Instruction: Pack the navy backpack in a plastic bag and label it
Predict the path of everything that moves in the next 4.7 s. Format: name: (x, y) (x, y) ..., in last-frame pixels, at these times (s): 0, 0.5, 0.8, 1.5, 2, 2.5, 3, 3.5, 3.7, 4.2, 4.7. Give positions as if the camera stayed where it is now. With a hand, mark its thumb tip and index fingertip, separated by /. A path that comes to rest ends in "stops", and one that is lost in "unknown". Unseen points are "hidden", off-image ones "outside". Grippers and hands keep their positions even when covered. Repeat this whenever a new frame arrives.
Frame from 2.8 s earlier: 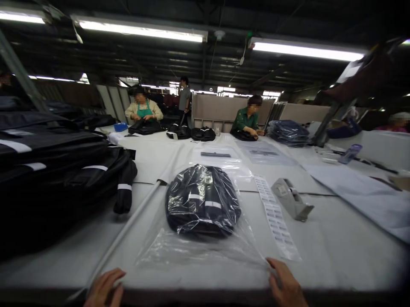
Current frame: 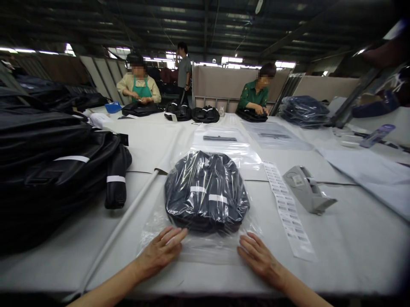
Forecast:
left hand: (178, 247)/(181, 247) (176, 257)/(177, 261) (172, 261)/(179, 261) (188, 239)/(199, 225) (191, 243)/(208, 237) (197, 251)/(210, 244) (197, 251)/(212, 245) (198, 251)/(212, 244) (197, 251)/(213, 244) (200, 250)/(211, 245) (184, 267)/(189, 250)
right hand: (247, 254)/(238, 251) (252, 261)/(240, 254) (254, 265)/(240, 256) (242, 246)/(227, 232) (227, 239)/(216, 234) (233, 276)/(226, 259) (232, 269)/(228, 254) (248, 269)/(239, 263) (249, 266)/(239, 259) (233, 248)/(225, 246) (239, 241)/(228, 239)

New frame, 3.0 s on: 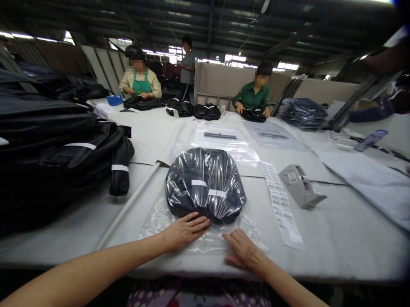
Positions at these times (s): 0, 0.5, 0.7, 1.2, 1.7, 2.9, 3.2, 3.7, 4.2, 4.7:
left hand: (196, 236)/(209, 230) (196, 236)/(209, 230) (196, 236)/(210, 230) (198, 234)/(208, 231) (183, 249)/(188, 235) (193, 196)/(188, 203) (193, 196)/(188, 205) (194, 196)/(189, 204) (192, 191)/(188, 195) (224, 221)/(231, 203)
right hand: (227, 252)/(224, 239) (241, 252)/(233, 247) (243, 249)/(234, 243) (229, 233)/(221, 232) (234, 227)/(225, 226) (234, 199)/(234, 205) (236, 199)/(235, 206) (231, 202)/(240, 206) (227, 199)/(234, 205) (227, 197)/(232, 204)

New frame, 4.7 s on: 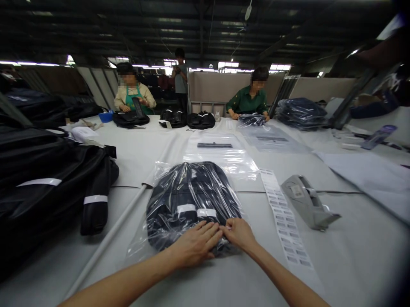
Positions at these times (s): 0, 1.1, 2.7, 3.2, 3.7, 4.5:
left hand: (217, 264)/(225, 239) (213, 257)/(219, 234) (127, 243)/(132, 250) (175, 256)/(183, 255) (205, 245)/(212, 236) (210, 254)/(214, 239)
right hand: (222, 227)/(228, 234) (217, 221)/(213, 226) (194, 228)/(198, 234) (194, 229)/(197, 232) (206, 207)/(202, 213) (229, 249)/(218, 236)

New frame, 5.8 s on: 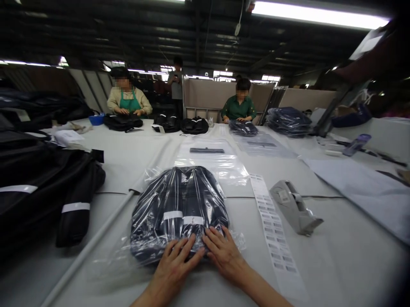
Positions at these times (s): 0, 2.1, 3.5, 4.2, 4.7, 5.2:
navy backpack in clear plastic bag: (180, 216) hidden (177, 215) (178, 216) (175, 218) (172, 218)
piece of clear tape: hidden (322, 237) (196, 214) hidden hidden hidden
right hand: (209, 251)/(202, 237) (324, 237)/(325, 246) (196, 216)/(197, 217) (180, 226)/(182, 230) (170, 242)/(177, 238) (178, 231)/(183, 229)

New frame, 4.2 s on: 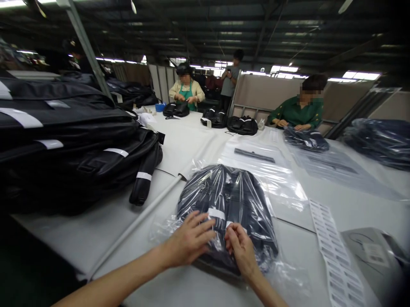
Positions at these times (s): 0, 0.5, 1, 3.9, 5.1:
piece of clear tape: hidden hidden hidden outside (191, 209)
left hand: (205, 249)/(214, 238) (179, 227)/(173, 227) (176, 226)/(173, 219) unknown
right hand: (228, 229)/(226, 233) (213, 239)/(219, 238) (224, 232)/(226, 231) outside (190, 210)/(198, 207)

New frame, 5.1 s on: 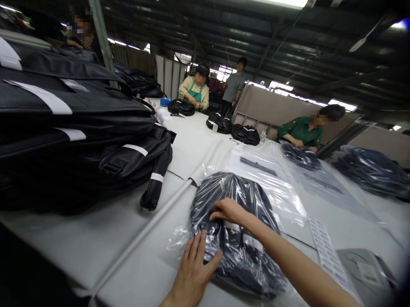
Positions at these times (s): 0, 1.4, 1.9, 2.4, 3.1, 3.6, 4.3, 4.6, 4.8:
navy backpack in clear plastic bag: (235, 230) (214, 241) (213, 242) (209, 234) (203, 223) stops
left hand: (215, 267)/(222, 252) outside (222, 252)/(223, 227) unknown

